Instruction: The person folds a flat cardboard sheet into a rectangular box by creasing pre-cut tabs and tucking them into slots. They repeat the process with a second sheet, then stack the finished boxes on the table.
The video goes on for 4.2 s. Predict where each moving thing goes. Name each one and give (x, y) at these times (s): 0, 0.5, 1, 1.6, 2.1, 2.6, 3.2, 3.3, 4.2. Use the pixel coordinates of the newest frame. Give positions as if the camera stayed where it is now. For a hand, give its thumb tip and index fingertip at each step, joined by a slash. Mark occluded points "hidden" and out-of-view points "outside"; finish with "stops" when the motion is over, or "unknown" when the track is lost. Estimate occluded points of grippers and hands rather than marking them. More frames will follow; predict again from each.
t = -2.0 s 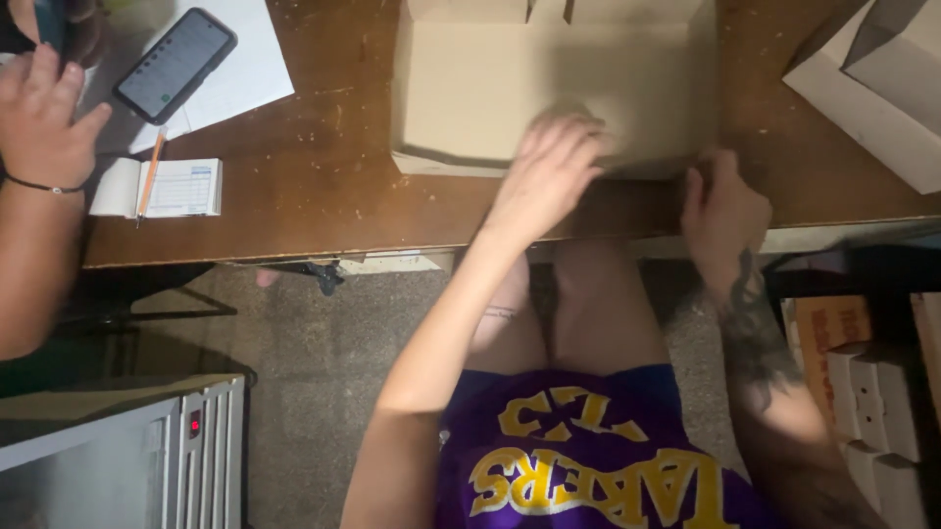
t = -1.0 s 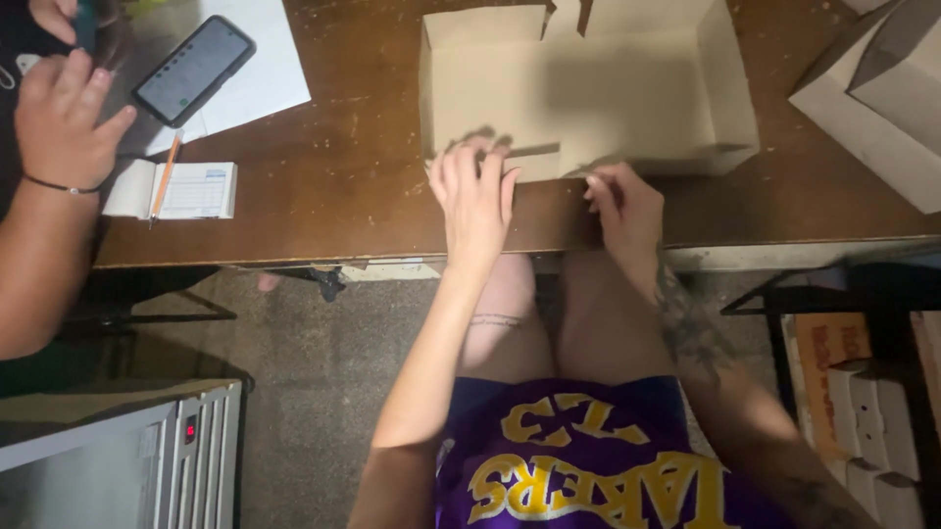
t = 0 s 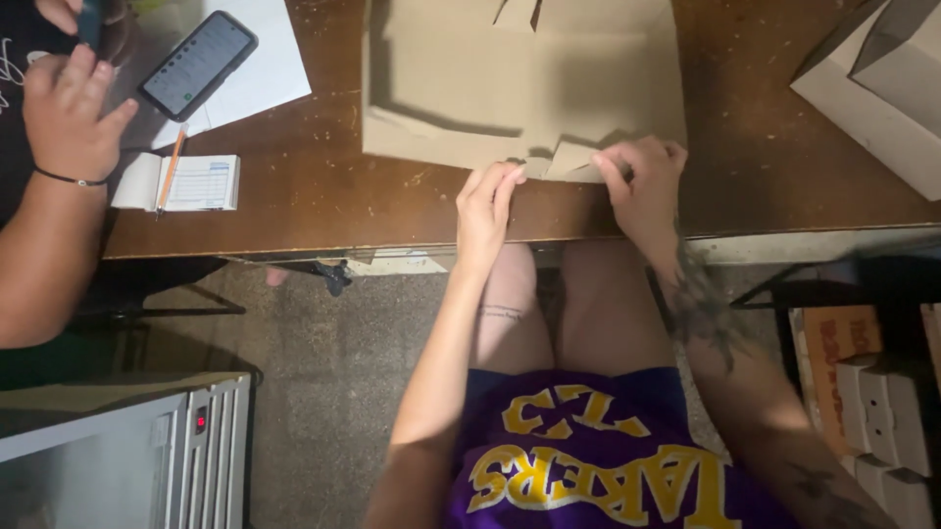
brown cardboard box: (526, 81) (575, 81) (610, 79) (622, 80) (552, 83) (613, 95) (581, 111) (574, 106) (565, 103)
left hand: (520, 172)/(526, 173) (539, 177)/(538, 173) (562, 175)/(558, 179) (543, 187)/(556, 169) (455, 120)/(456, 102) (449, 165)/(452, 156) (635, 193)/(627, 199) (618, 199)/(612, 200) (602, 200)/(590, 201)
right hand: (591, 156)/(603, 162) (578, 169)/(580, 167) (584, 166)/(584, 162) (592, 167)/(603, 166) (590, 173)/(586, 156) (504, 181)/(490, 165) (708, 182)/(681, 170) (708, 175)/(676, 167) (631, 153)/(642, 155)

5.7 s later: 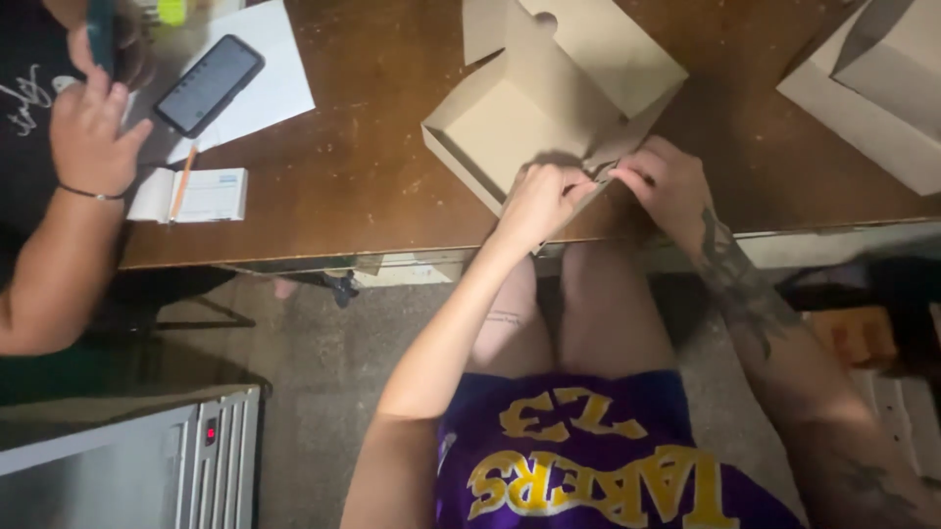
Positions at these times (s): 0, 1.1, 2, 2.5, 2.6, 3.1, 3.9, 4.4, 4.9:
brown cardboard box: (547, 106) (548, 118) (552, 120) (523, 91) (520, 88) (523, 85) (537, 118) (540, 121) (547, 123)
left hand: (592, 183)/(595, 193) (420, 139)/(449, 85) (513, 210)/(483, 147) (527, 178)/(462, 114) (528, 170)/(457, 106) (568, 168)/(502, 95) (507, 109)/(469, 76) (504, 123)/(455, 96) (504, 94)/(449, 57)
right hand: (609, 166)/(623, 165) (657, 112)/(643, 89) (615, 181)/(633, 149) (566, 173)/(566, 145) (563, 174)/(558, 150) (558, 177)/(564, 141) (590, 129)/(607, 89) (547, 118)/(570, 58) (569, 102)/(603, 45)

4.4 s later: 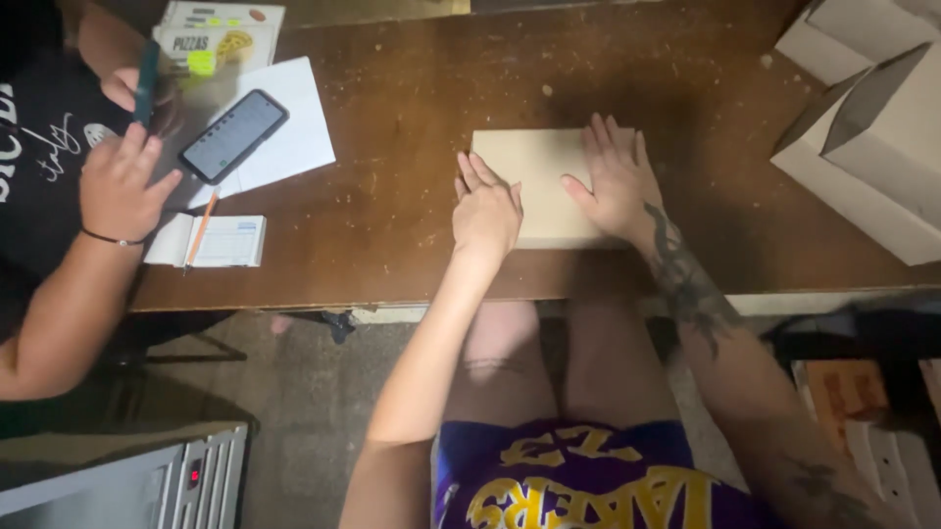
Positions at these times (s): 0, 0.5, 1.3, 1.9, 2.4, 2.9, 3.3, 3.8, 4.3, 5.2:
brown cardboard box: (553, 187) (559, 188) (589, 185) (581, 172) (582, 182) (580, 167) (594, 141) (606, 175) (600, 170) (590, 164)
left hand: (519, 187)/(473, 160) (520, 162)/(470, 126) (535, 222)/(496, 175) (534, 214)/(485, 164) (575, 218)/(532, 127) (572, 199)/(529, 148) (549, 200)/(498, 103) (534, 197)/(523, 151) (546, 210)/(502, 143) (559, 200)/(539, 151)
right hand: (560, 184)/(581, 131) (581, 171)/(612, 122) (456, 175)/(458, 123) (689, 149)/(725, 72) (580, 216)/(575, 119) (579, 170)/(602, 53) (621, 174)/(657, 72) (461, 219)/(463, 128) (649, 177)/(671, 83) (461, 184)/(466, 73)

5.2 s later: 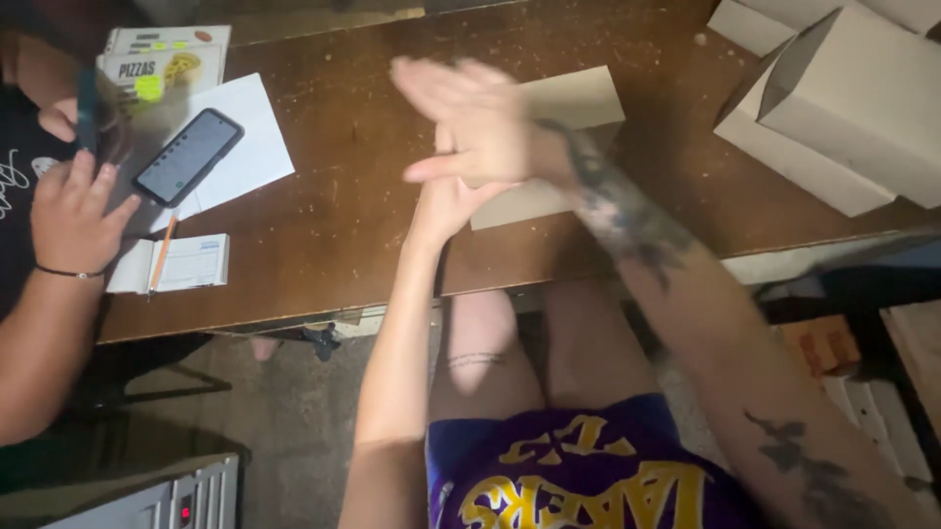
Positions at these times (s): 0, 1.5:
brown cardboard box: (541, 144) outside
left hand: (515, 182)/(492, 137) (888, 77)/(852, 41)
right hand: (416, 174)/(410, 65) outside

